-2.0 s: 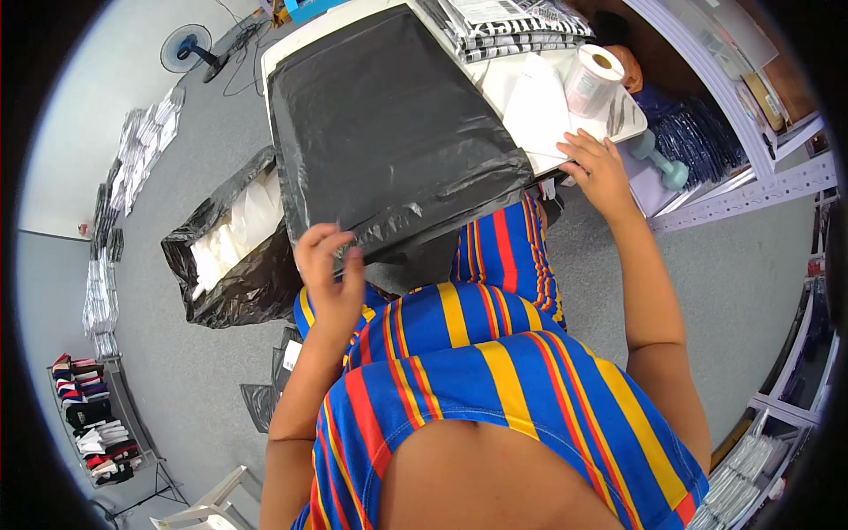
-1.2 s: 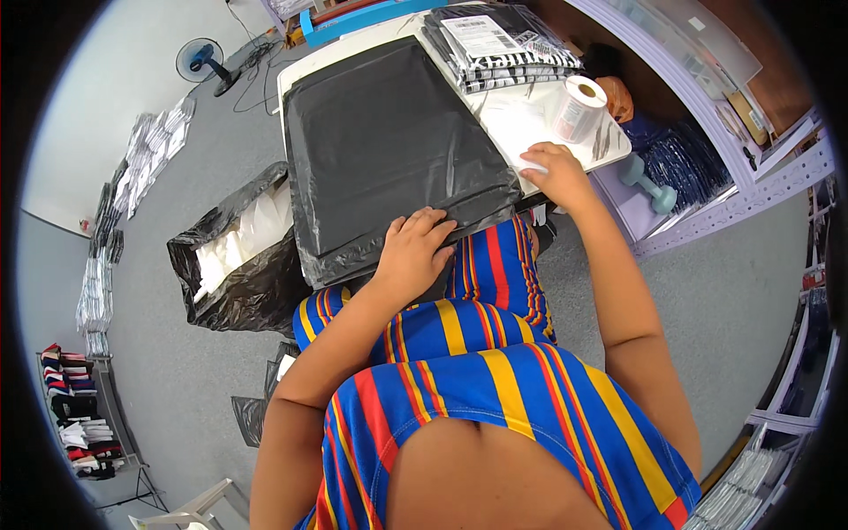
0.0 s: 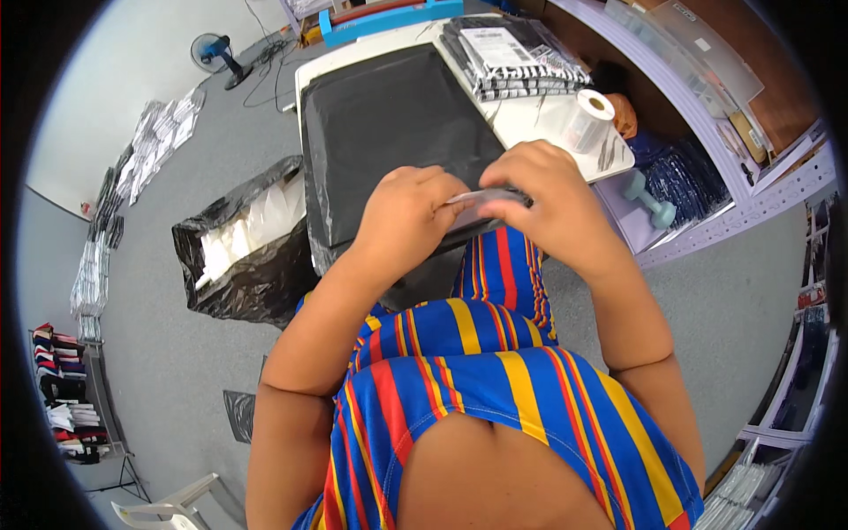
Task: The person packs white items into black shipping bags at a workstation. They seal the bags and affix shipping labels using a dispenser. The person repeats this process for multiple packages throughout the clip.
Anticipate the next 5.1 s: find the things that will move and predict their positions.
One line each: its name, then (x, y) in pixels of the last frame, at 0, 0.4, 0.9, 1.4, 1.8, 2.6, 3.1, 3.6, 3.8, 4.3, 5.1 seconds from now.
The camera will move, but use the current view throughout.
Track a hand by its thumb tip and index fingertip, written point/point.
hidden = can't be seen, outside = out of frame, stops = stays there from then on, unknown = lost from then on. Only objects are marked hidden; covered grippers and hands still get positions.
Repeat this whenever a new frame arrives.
white shipping label: (484, 199) (394, 297) (336, 307) (340, 315) (343, 334) (330, 354) (294, 346) (341, 216) (500, 95) (496, 89) (355, 63)
white packing slip: hidden hidden hidden hidden (454, 198) (424, 204) (391, 214) (391, 214) (391, 214) (407, 197) hidden
left hand: (463, 203)/(458, 195) (376, 306)/(357, 311) (306, 312)/(300, 326) (323, 324)/(324, 313) (294, 335)/(300, 331) (332, 326)/(336, 317) (335, 313)/(313, 293) (270, 351)/(257, 342) (276, 383)/(251, 365) (411, 247)/(409, 236) (360, 103)/(362, 94)
right hand: (491, 206)/(496, 182) (439, 266)/(451, 258) (438, 226)/(430, 220) (395, 276)/(408, 275) (500, 173)/(506, 177) (464, 194)/(472, 152) (328, 326)/(321, 293) (425, 171)/(440, 168) (575, 101)/(577, 90) (578, 100)/(579, 85) (388, 63)/(390, 64)

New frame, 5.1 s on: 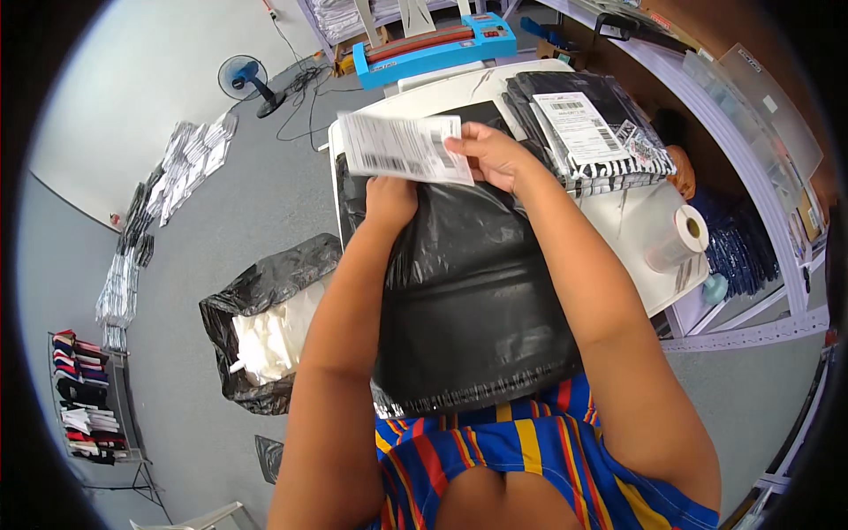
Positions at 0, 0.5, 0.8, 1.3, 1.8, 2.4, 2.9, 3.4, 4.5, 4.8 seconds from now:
black plastic mailer bag: (457, 219) (456, 206) (456, 206) (456, 206) (456, 206) (456, 206) (456, 206) (442, 211) (285, 500) (320, 498)
white shipping label: (404, 147) (450, 179) (433, 180) (436, 188) (436, 188) (436, 188) (436, 188) (418, 192) (282, 508) (291, 506)
roll of stickers: (676, 237) (676, 237) (676, 237) (665, 232) (659, 232) (648, 229) (659, 214) stops
red warning sticker: hidden hidden hidden hidden hidden (630, 239) (528, 139) (476, 166) (320, 524) (320, 509)
white shipping label: (579, 127) (579, 127) (579, 127) (579, 127) (579, 127) (579, 127) (579, 127) (579, 127) (626, 275) (619, 296)
left hand: (409, 180)/(410, 167) (429, 169)/(430, 148) (413, 199)/(407, 176) (665, 253)/(669, 224) (657, 250)/(661, 223) (648, 245)/(659, 223) (405, 189)/(391, 170) (363, 219)/(331, 207) (235, 486)/(231, 470) (344, 385)/(347, 369)
right hand: (445, 142)/(446, 139) (455, 174)/(465, 164) (509, 175)/(512, 156) (661, 260)/(679, 237) (666, 255)/(673, 239) (664, 248)/(662, 240) (603, 175)/(591, 152) (507, 175)/(492, 176) (594, 299)/(603, 268) (547, 127)/(566, 108)

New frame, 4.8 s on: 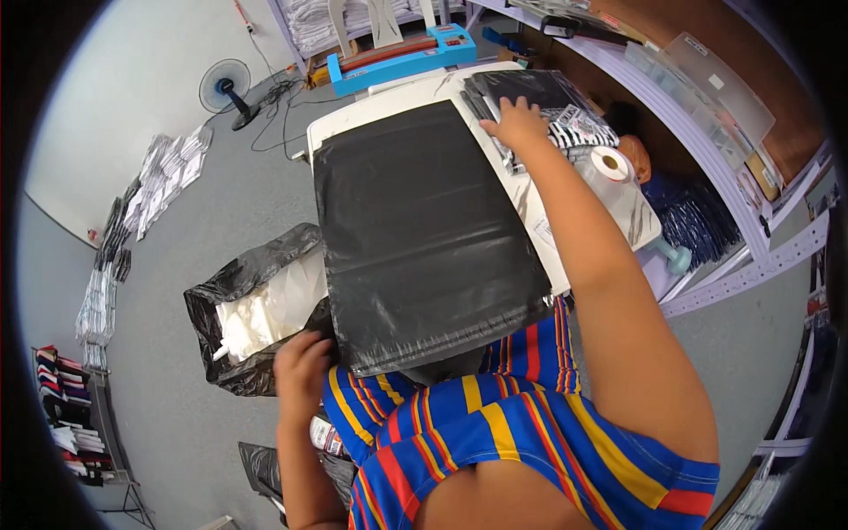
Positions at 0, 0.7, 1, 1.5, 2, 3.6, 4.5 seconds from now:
black plastic mailer bag: (424, 238) (424, 238) (415, 245) (418, 232) (405, 228) (334, 119) (435, 284)
white shipping label: (281, 503) (305, 494) stops
red warning sticker: (309, 508) (306, 467) stops
plastic-wrapped black shirt: (543, 110) (632, 35) (530, 252) (422, 461) (483, 367) hidden hidden
left hand: (322, 362)/(324, 344) (386, 346)/(385, 339) (388, 344)/(388, 335) (376, 343)/(367, 330) (363, 347)/(346, 313) (62, 164)/(76, 129) (401, 403)/(406, 404)
right hand: (492, 117)/(508, 101) (636, 37)/(645, 22) (556, 289)/(552, 256) (509, 442)/(478, 455) (564, 371)/(536, 365) outside (404, 403)/(410, 399)

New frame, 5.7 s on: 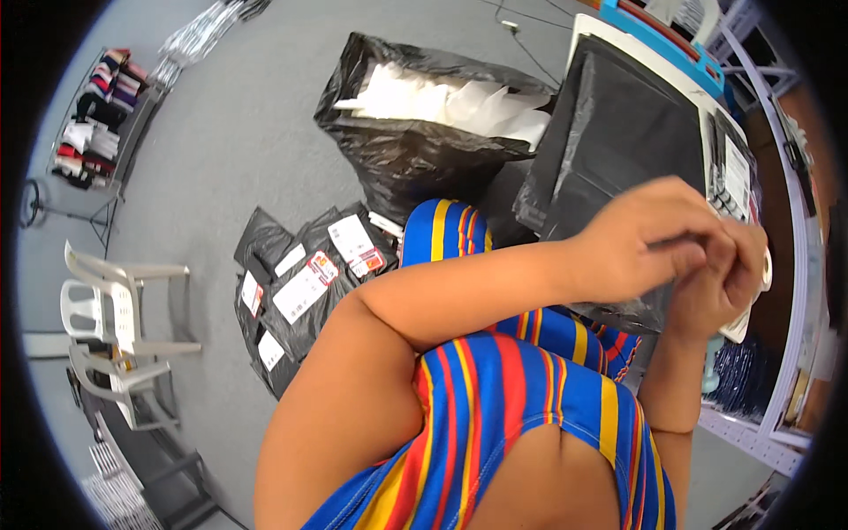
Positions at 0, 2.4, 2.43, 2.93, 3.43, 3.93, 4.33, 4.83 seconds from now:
black plastic mailer bag: (623, 159) (623, 159) (623, 159) (618, 211) (634, 195) (639, 175) stops
white shipping label: (718, 288) (718, 288) (718, 288) (718, 288) (718, 288) (715, 306) (700, 293) (610, 311)
left hand: (698, 255)/(710, 236) (358, 165)/(355, 151) (363, 166)/(359, 150) (513, 250)/(546, 251) (519, 229)/(511, 225) (577, 241)/(599, 215) (682, 257)/(680, 251) (601, 271)/(555, 247)
right hand: (715, 231)/(715, 220) (482, 110)/(457, 93) (485, 104)/(458, 84) (704, 342)/(715, 316) (675, 308)/(677, 312) (710, 336)/(719, 321) (685, 326)/(694, 300) (621, 281)/(625, 274)

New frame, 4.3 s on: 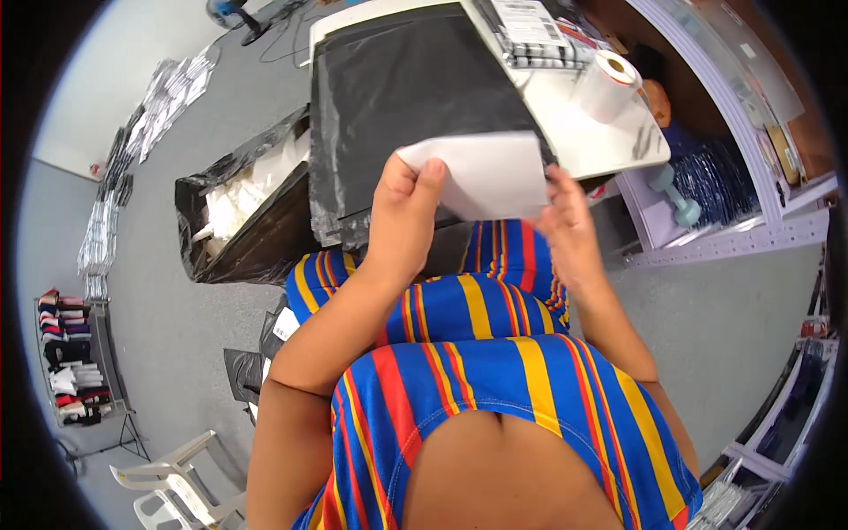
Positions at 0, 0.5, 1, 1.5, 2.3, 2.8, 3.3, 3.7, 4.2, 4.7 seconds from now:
black plastic mailer bag: (417, 99) (417, 99) (417, 99) (417, 99) (417, 99) (417, 99) (410, 115) (424, 130) (411, 113) (422, 90)
white shipping label: (480, 175) (359, 284) (329, 345) (338, 335) (309, 290) (453, 153) (541, 62) outside (392, 75) (407, 86)
white packing slip: hidden hidden (487, 142) (445, 175) (414, 183) (414, 183) (429, 173) (544, 122) hidden hidden
left hand: (442, 159)/(450, 153) (380, 241)/(332, 254) (338, 337)/(326, 319) (357, 309)/(365, 298) (319, 275)/(326, 248) (266, 368)/(257, 362) (432, 218)/(438, 191) (392, 155)/(384, 156) (384, 94)/(386, 80) (392, 105)/(390, 82)
right hand: (545, 205)/(547, 170) (403, 234)/(412, 221) (535, 129)/(543, 131) (486, 175)/(498, 137) (355, 258)/(314, 196) (511, 142)/(521, 87) (613, 95)/(616, 74) (708, 42)/(692, 14) (426, 73)/(427, 70) (448, 72)/(454, 58)

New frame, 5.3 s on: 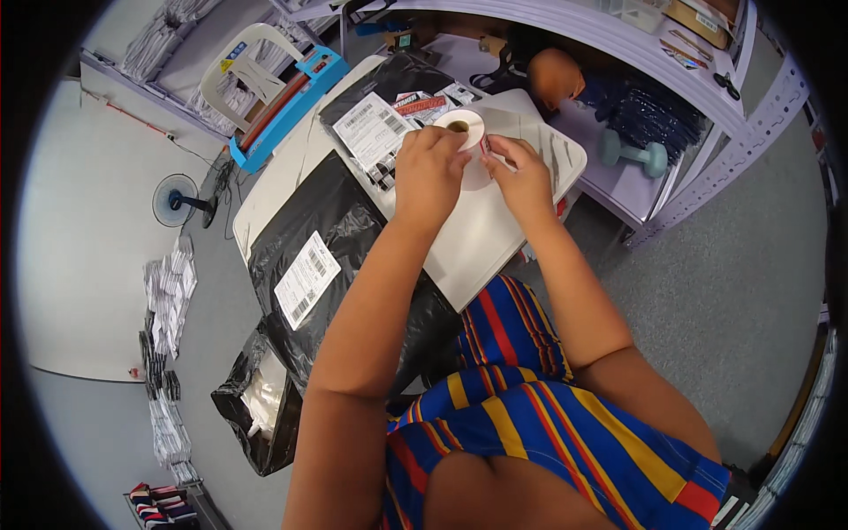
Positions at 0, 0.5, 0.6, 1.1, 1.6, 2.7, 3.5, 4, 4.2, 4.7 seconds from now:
black plastic mailer bag: (325, 272) (325, 272) (325, 272) (325, 272) (325, 272) (342, 275) (376, 514) hidden hidden hidden
black plastic mailer bag: (427, 331) (427, 331) (427, 331) (427, 331) (427, 331) (427, 331) (427, 331) (374, 270) (354, 258) (345, 256)
roll of stickers: (464, 143) (459, 143) (459, 143) (458, 142) (473, 163) (473, 163) (473, 163) (473, 163) (473, 163) hidden
white shipping label: (306, 280) (306, 280) (306, 280) (306, 280) (306, 280) (314, 278) (386, 521) hidden hidden hidden
red warning sticker: hidden hidden hidden (507, 138) (684, 73) (358, 222) (370, 498) hidden hidden hidden
white shipping label: (372, 130) (372, 130) (372, 130) (372, 130) (372, 130) (372, 130) (441, 236) (409, 247) (409, 247) hidden
plastic-wrapped black shirt: (395, 113) (395, 113) (395, 113) (395, 113) (395, 113) (395, 113) (395, 113) (380, 92) (361, 41) (360, 188)
left hand: (466, 161)/(462, 140) (467, 155)/(460, 138) (469, 153)/(460, 135) (463, 153)/(467, 130) (365, 220)/(368, 179) (281, 238)/(280, 242) (307, 504)/(295, 502) (352, 303)/(341, 279) (332, 281)/(320, 263) (353, 361)/(339, 349)
right hand: (484, 158)/(490, 137) (484, 150)/(484, 139) (482, 151)/(482, 139) (510, 139)/(510, 133) (663, 97)/(661, 90) (326, 175)/(333, 137) (415, 215)/(429, 177) (375, 98)/(375, 93) (397, 0)/outside (428, 241)/(422, 205)

